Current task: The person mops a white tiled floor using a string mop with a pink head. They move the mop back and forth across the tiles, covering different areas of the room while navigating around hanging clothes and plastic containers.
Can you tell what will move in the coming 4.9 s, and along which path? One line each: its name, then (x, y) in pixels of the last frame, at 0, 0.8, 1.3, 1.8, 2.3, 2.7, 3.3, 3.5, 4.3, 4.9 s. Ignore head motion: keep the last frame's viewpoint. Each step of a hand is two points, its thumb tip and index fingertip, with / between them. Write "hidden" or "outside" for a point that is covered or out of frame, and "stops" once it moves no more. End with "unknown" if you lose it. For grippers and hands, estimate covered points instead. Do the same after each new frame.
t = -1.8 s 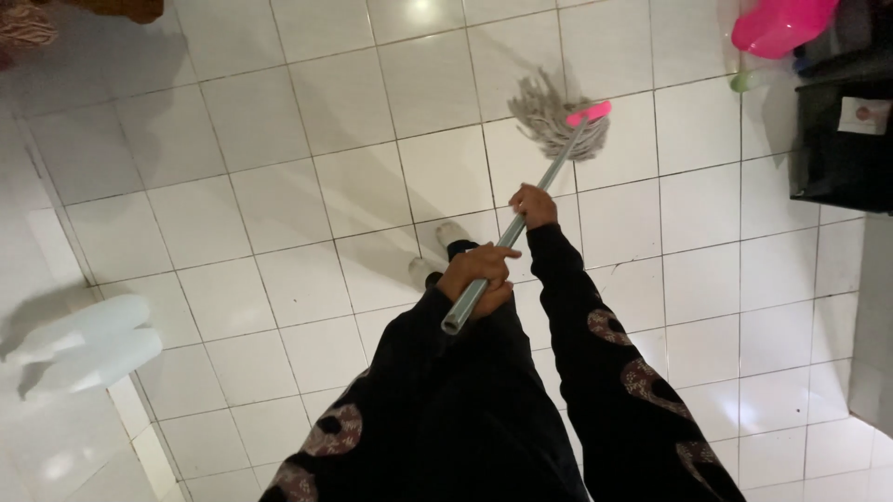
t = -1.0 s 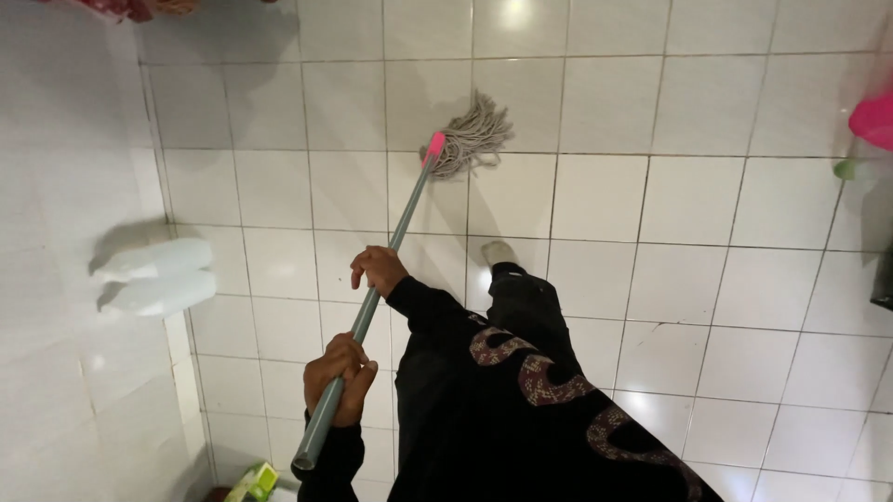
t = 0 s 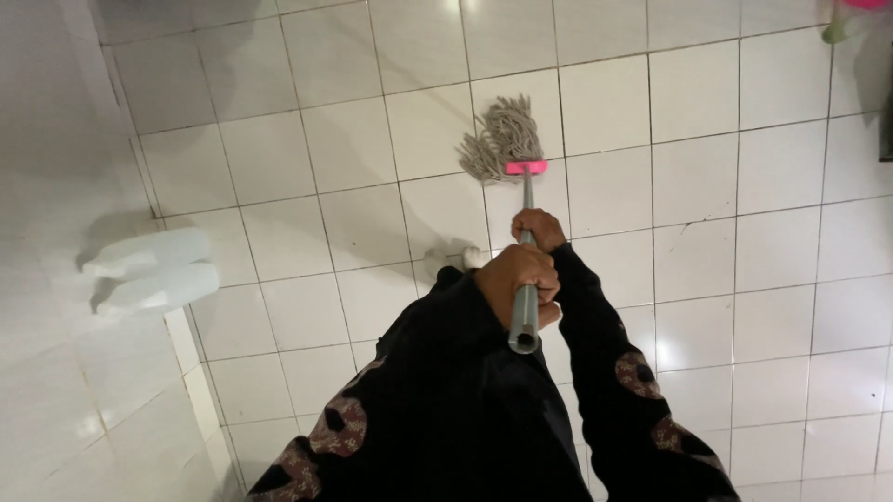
string mop with pink head and grey handle: (527, 199) (340, 204) (157, 213) (361, 228) (499, 254) (331, 218) (216, 196) (287, 162) (393, 156) (108, 248)
left hand: (552, 304)/(521, 305) (265, 299)/(226, 320) (155, 310)/(112, 342) (353, 341)/(314, 356) (446, 349)/(412, 355) (255, 330)/(208, 352) (186, 298)/(135, 320) (291, 271)/(251, 292) (333, 245)/(292, 267) (32, 352)/outside
right hand: (515, 237)/(518, 237) (337, 229)/(340, 254) (183, 243)/(198, 268) (371, 245)/(370, 268) (475, 267)/(472, 282) (316, 253)/(320, 269) (239, 255)/(241, 262) (300, 200)/(303, 224) (383, 192)/(380, 216) (152, 300)/(151, 309)

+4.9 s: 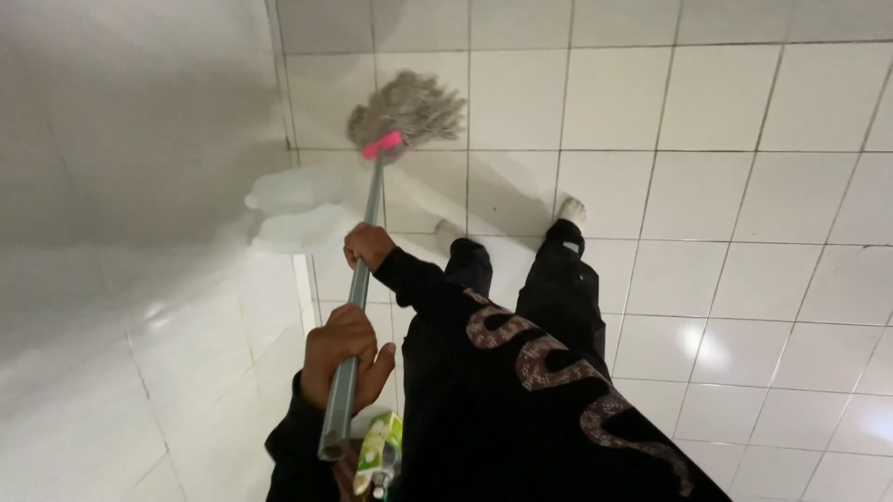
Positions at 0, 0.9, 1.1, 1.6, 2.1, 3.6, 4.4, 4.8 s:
string mop with pink head and grey handle: (373, 209) (550, 237) (465, 212) (308, 196) (489, 226) (320, 208) (543, 223) (638, 286)
left hand: (391, 341)/(354, 372) (491, 353)/(453, 359) (399, 330)/(357, 352) (345, 326)/(313, 352) (481, 397)/(450, 396) (319, 341)/(282, 370) (527, 375)/(496, 376) (601, 395)/(573, 399)
right hand: (357, 257)/(358, 268) (511, 254)/(510, 267) (435, 225)/(425, 243) (317, 246)/(321, 255) (476, 258)/(474, 276) (339, 257)/(339, 266) (539, 240)/(530, 267) (611, 287)/(596, 305)

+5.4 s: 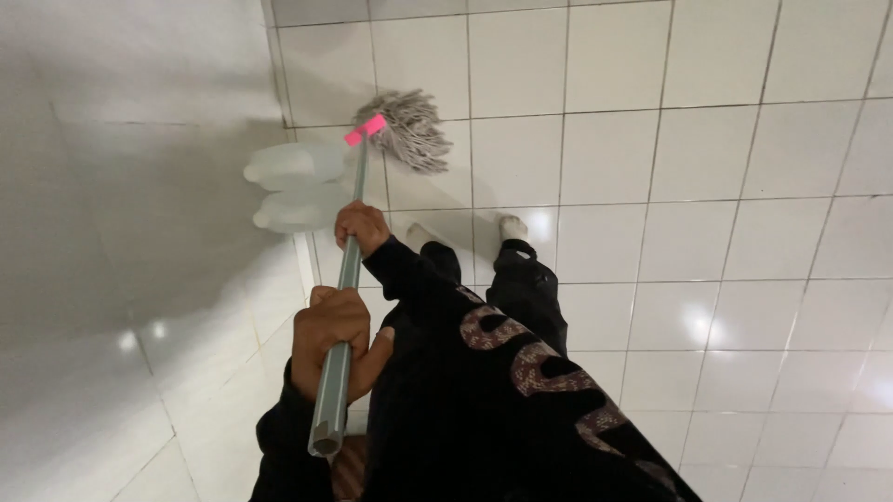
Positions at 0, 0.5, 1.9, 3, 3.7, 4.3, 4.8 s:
string mop with pink head and grey handle: (359, 192) (391, 238) (482, 271) (323, 120) (542, 130) (429, 92) (160, 67)
left hand: (389, 327)/(347, 361) (429, 395)/(399, 399) (441, 391)/(404, 397) (272, 273)/(209, 320) (576, 247)/(525, 270) (372, 176)/(324, 207) (151, 158)/(99, 196)
right hand: (349, 223)/(346, 245) (407, 264)/(409, 283) (476, 281)/(466, 301) (284, 169)/(280, 184) (522, 175)/(512, 197) (410, 145)/(403, 157) (205, 128)/(210, 155)

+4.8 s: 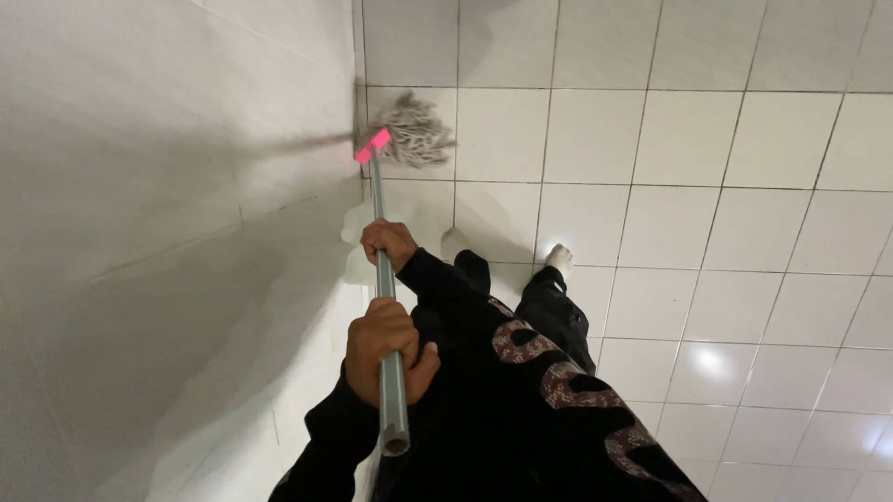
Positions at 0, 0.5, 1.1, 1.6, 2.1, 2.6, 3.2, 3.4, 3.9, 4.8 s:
string mop with pink head and grey handle: (378, 209) (495, 210) (397, 198) (513, 204) (364, 183) (607, 155) (738, 150) (647, 168) (565, 217) outside
left hand: (432, 335)/(398, 375) (481, 349)/(444, 361) (400, 324)/(359, 342) (470, 304)/(435, 321) (389, 311)/(359, 347) (687, 304)/(659, 313) (757, 259)/(723, 265) (689, 301)/(667, 315) (537, 306)/(506, 338) outside
right hand: (371, 235)/(372, 259) (481, 243)/(480, 261) (386, 236)/(387, 253) (491, 226)/(482, 239) (344, 227)/(358, 241) (584, 194)/(579, 217) (658, 181)/(645, 197) (563, 214)/(563, 217) (478, 252)/(484, 257) outside/(892, 216)

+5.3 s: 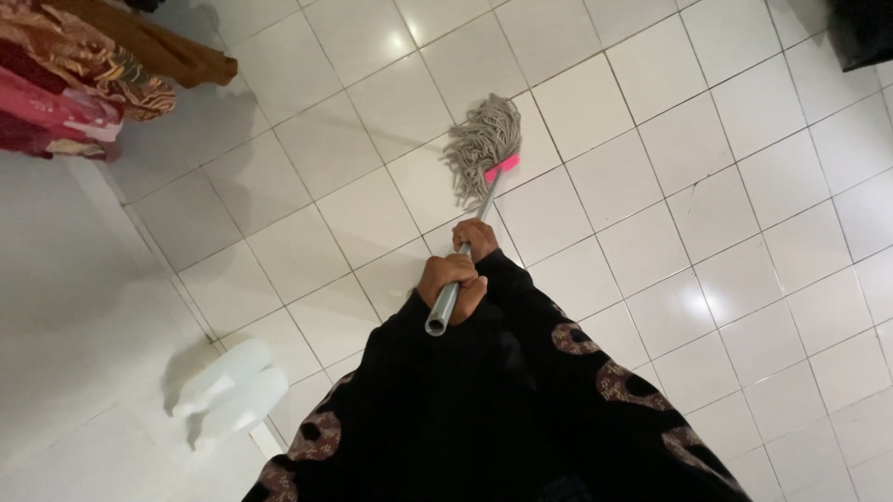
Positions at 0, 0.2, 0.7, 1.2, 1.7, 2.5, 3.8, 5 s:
string mop with pink head and grey handle: (483, 211) (429, 233) (420, 249) (630, 143) (599, 147) (598, 148) (719, 112) (816, 32)
left hand: (482, 273)/(469, 290) (441, 306)/(414, 331) (461, 313)/(437, 349) (694, 197)/(666, 217) (688, 214)/(671, 219) (723, 192)/(679, 218) outside/(846, 183) outside
right hand: (462, 228)/(459, 245) (418, 247)/(416, 270) (402, 291)/(409, 299) (590, 180)/(590, 197) (560, 181)/(552, 184) (545, 189)/(553, 209) (648, 152)/(657, 183) (719, 112)/(717, 133)

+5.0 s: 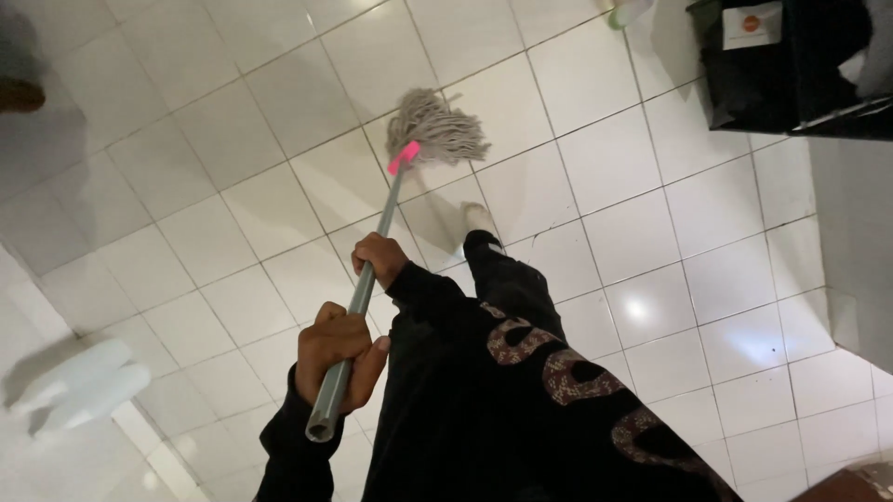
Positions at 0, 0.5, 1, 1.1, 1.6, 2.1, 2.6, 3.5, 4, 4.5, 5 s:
string mop with pink head and grey handle: (385, 222) (390, 263) (554, 178) (520, 186) (349, 238) (518, 182) (480, 168) (282, 310) (401, 250) (487, 219) (359, 246)
left hand: (385, 338)/(352, 374) (381, 303)/(345, 346) (521, 268)/(487, 295) (489, 277)/(449, 307) (422, 344)/(396, 383) (544, 313)/(515, 330) (479, 298)/(452, 319) (285, 420)/(261, 450) (367, 372)/(331, 382) (428, 335)/(397, 352) (381, 363)/(351, 404)
right hand: (360, 259)/(363, 276) (401, 243)/(404, 248) (523, 204)/(526, 217) (483, 214)/(488, 225) (354, 277)/(370, 282) (512, 212)/(520, 221) (470, 186)/(466, 187) (341, 320)/(341, 326) (433, 250)/(432, 254) (470, 239)/(472, 244) (361, 281)/(369, 283)

